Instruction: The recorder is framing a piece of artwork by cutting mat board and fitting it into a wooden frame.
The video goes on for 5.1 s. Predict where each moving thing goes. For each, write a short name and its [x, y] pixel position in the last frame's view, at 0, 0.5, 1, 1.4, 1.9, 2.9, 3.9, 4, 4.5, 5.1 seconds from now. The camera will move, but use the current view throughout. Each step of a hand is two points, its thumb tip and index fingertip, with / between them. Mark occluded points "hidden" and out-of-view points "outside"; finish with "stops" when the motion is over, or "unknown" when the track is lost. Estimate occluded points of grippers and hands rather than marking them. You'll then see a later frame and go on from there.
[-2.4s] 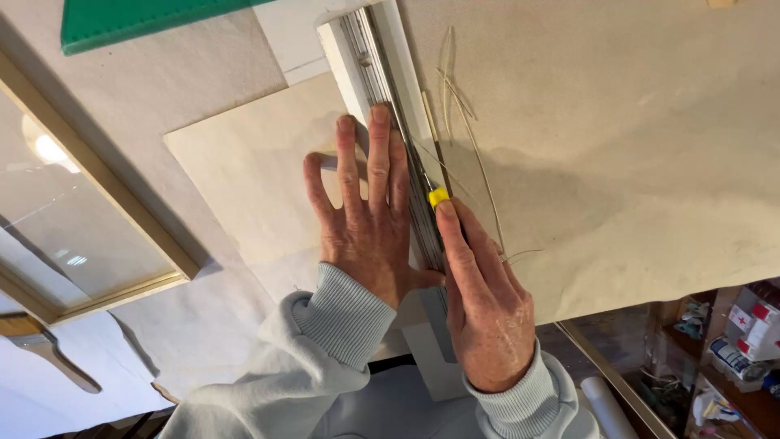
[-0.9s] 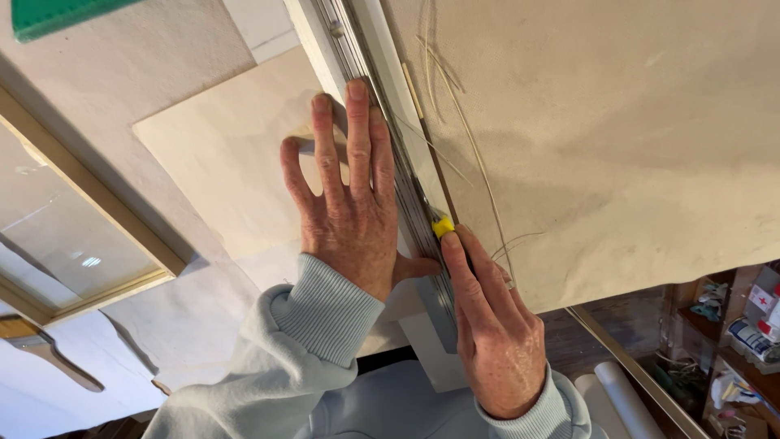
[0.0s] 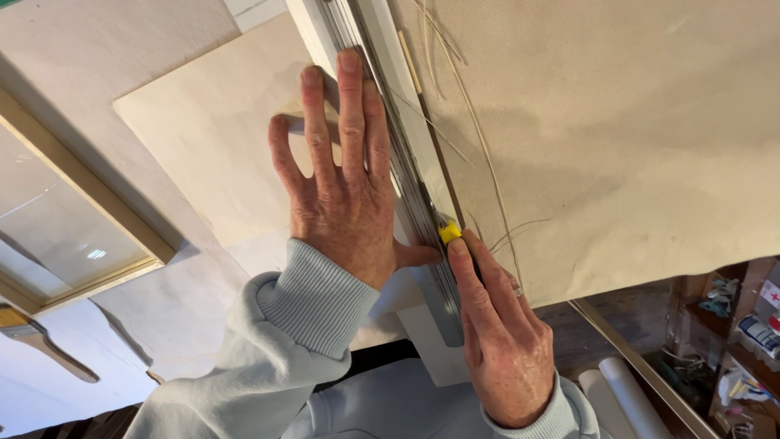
yellow and black utility knife: [455, 243] [459, 256] [464, 264] [465, 271] [467, 280] [472, 100] [462, 140] [452, 128] [436, 118] outside
long metal ruler: [390, 146] [393, 143] [392, 141] [392, 140] [393, 134] [395, 151] [393, 151] [394, 154] [395, 155] [401, 160]
left hand: [449, 226]/[368, 75] [439, 222]/[367, 74] [442, 217]/[363, 72] [442, 222]/[363, 70] [434, 228]/[355, 66] [436, 234]/[365, 61] [439, 238]/[365, 64] [446, 236]/[366, 63] [452, 233]/[382, 77] [446, 246]/[383, 77]
right hand: [464, 297]/[455, 244] [466, 308]/[458, 258] [473, 321]/[462, 269] [473, 329]/[464, 276] [478, 332]/[466, 285] [441, 143]/[479, 95] [454, 173]/[473, 103] [444, 166]/[465, 92] [436, 159]/[446, 77] [382, 34]/outside

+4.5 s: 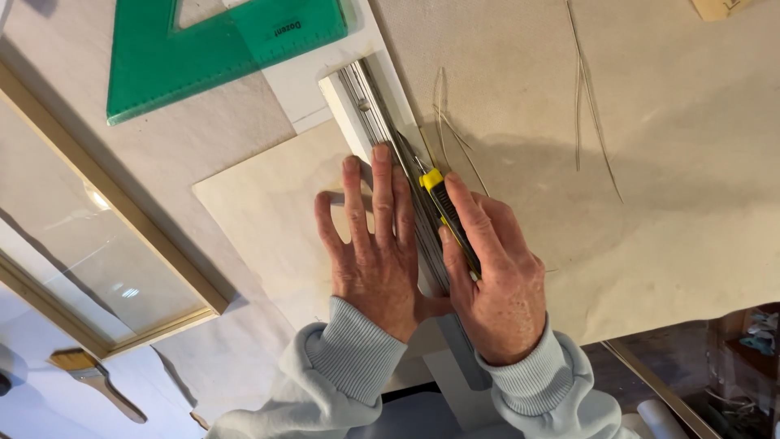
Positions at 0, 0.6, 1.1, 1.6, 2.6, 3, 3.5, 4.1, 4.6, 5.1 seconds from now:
yellow and black utility knife: [444, 207] [415, 110] [396, 102] [450, 170] [403, 177] [396, 176] [399, 181] [408, 192] [524, 233] [613, 271]
long metal ruler: [412, 222] [404, 231] [398, 231] [405, 226] [393, 238] [386, 233] [383, 229] [389, 224] [388, 220] [399, 213]
left hand: [461, 285]/[401, 166] [456, 297]/[402, 168] [461, 297]/[405, 169] [457, 298]/[401, 165] [454, 277]/[407, 173] [430, 247]/[397, 168] [433, 243]/[394, 164] [444, 258]/[392, 162] [447, 292]/[392, 161] [453, 293]/[389, 155]
right hand: [445, 236]/[450, 181] [403, 151]/[421, 96] [402, 131]/[409, 85] [440, 192]/[461, 129] [414, 230]/[400, 169] [409, 229]/[392, 171] [412, 236]/[396, 177] [417, 244]/[406, 189] [512, 274]/[552, 212] [611, 289]/[642, 242]

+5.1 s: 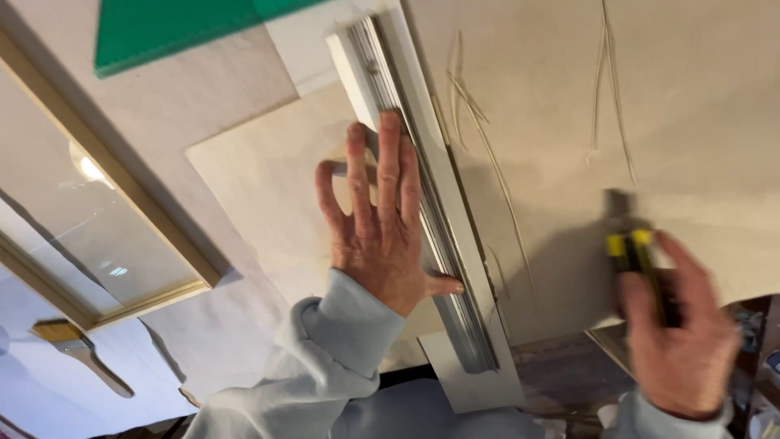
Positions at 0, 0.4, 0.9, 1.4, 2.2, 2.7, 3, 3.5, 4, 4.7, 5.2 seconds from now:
yellow and black utility knife: [636, 266] [604, 313] [651, 356] [538, 343] [541, 341] [722, 356] [641, 392] [557, 375] [627, 377] outside [654, 351]
long metal ruler: [420, 198] [431, 202] [437, 209] [435, 205] [448, 230] [653, 228] [731, 251] stops
cream paper sheet: [314, 219] [314, 219] [314, 219] [314, 219] [355, 235] [342, 229] [332, 243] [343, 217] [343, 219] [488, 215] [488, 215]
street scene painting on board: hidden hidden hidden hidden hidden [445, 226] [445, 226] [465, 231] [472, 238] [655, 359] [406, 290]
left hand: [466, 285]/[407, 136] [472, 283]/[406, 133] [472, 286]/[409, 135] [471, 279]/[408, 134] [434, 266]/[398, 190] [399, 307]/[360, 221] [373, 345]/[338, 281] [402, 371]/[367, 324] [393, 378]/[349, 331] [434, 437]/[482, 435] outside
right hand: [633, 285]/[669, 236] [587, 330]/[629, 295] [630, 362]/[669, 328] [517, 357]/[560, 325] [514, 342]/[544, 342] [660, 334]/[697, 341] [580, 354]/[600, 360] [502, 371]/[529, 368] [568, 379]/[595, 371] outside [623, 359]/[673, 330]

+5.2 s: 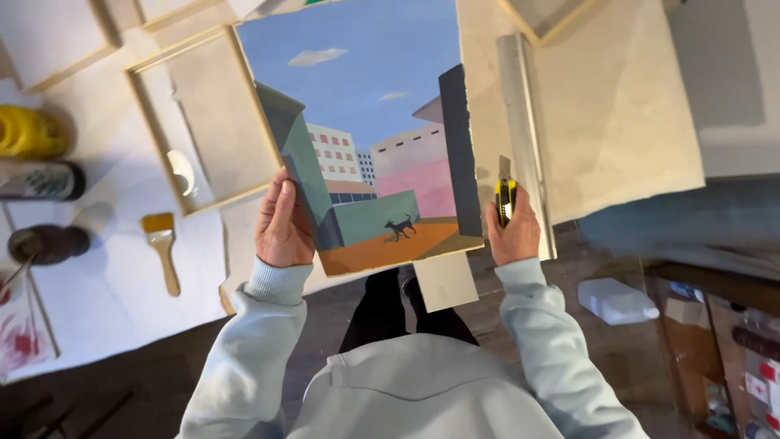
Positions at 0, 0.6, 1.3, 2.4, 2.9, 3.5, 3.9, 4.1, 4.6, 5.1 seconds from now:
yellow and black utility knife: [505, 198] [516, 171] stops
street scene painting on board: [363, 137] [385, 157] [380, 123] [233, 112] [239, 110] [237, 110] [234, 106] [238, 105] [236, 104] [229, 86]
left hand: [282, 189]/[290, 170] [273, 201]/[281, 180] [67, 221]/[137, 171] [162, 151]/[160, 138] [181, 146]/[171, 135] [180, 145]/[171, 138] [178, 143]/[170, 134] [183, 144]/[176, 136] [182, 149]/[168, 137] [189, 196]/[172, 171]
right hand: [488, 202]/[513, 184] [474, 176]/[485, 155] [342, 158]/[346, 120] [268, 136]/[276, 99] [274, 129]/[281, 95] [268, 127]/[273, 94] [266, 119]/[270, 87] [270, 117]/[274, 85] [268, 122]/[272, 89] [258, 116]/[264, 84]

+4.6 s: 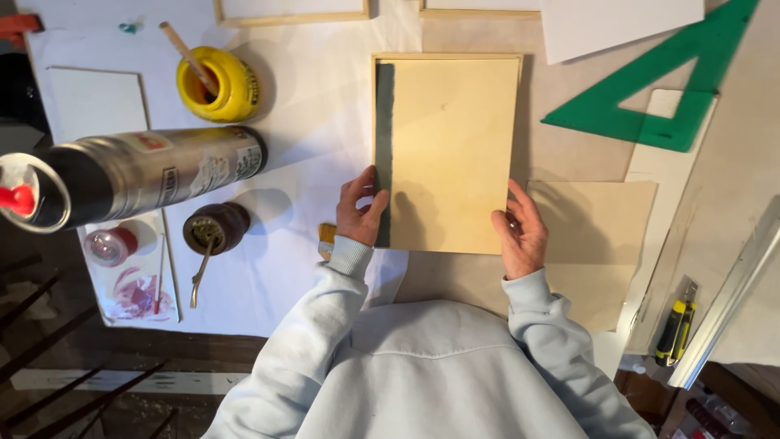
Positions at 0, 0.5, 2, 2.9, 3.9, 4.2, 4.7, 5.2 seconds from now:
street scene painting on board: [445, 155] [444, 136] [439, 158] [440, 164] stops
left hand: [387, 193]/[370, 168] [371, 235]/[360, 201] [392, 201]/[397, 169] [390, 207]/[387, 172] stops
right hand: [496, 216]/[514, 184] [491, 207]/[508, 176] [522, 198]/[510, 165] [482, 196]/[505, 167] [490, 186]/[504, 167] [490, 190]/[509, 165] [494, 184]/[511, 168] [492, 182]/[506, 167]

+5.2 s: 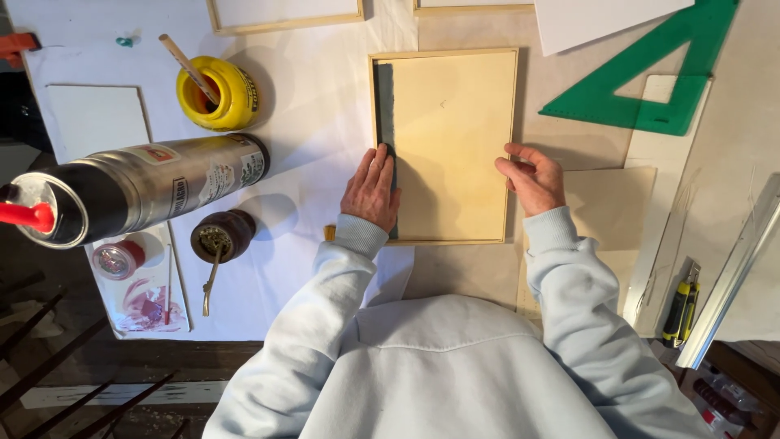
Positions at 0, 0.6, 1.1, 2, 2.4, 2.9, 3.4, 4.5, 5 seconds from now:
street scene painting on board: [444, 148] [443, 145] [443, 145] [443, 146] [448, 146] [444, 173] [445, 172] [448, 168] [534, 216]
left hand: [397, 193]/[390, 158] [396, 190]/[390, 156] [397, 190]/[390, 157] [395, 190]/[388, 155] [390, 195]/[376, 158] [382, 212]/[377, 185] [390, 207]/[378, 183] [385, 213]/[378, 192] [405, 253]/[412, 225]
right hand: [497, 160]/[510, 146] [499, 164]/[514, 146] [498, 162]/[512, 146] [502, 163]/[520, 137] [512, 176]/[528, 139] [509, 194]/[518, 165] [506, 192]/[516, 162] [514, 196]/[525, 161] [599, 260]/[604, 230]

